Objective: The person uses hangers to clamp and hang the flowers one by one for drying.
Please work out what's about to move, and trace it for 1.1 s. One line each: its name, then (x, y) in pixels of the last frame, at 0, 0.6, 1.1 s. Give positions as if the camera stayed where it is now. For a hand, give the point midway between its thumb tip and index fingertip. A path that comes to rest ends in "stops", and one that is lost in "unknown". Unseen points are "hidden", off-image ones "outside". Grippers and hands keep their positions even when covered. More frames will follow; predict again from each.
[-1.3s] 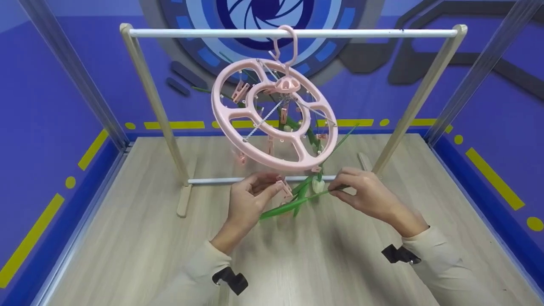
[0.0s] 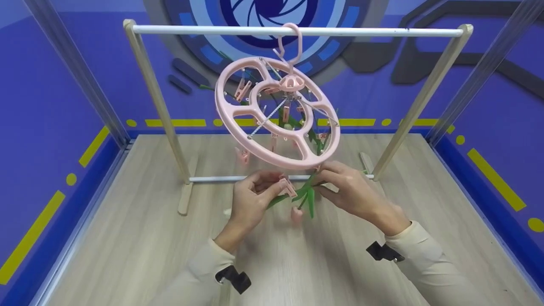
right hand: (316, 191) (317, 191) (327, 187)

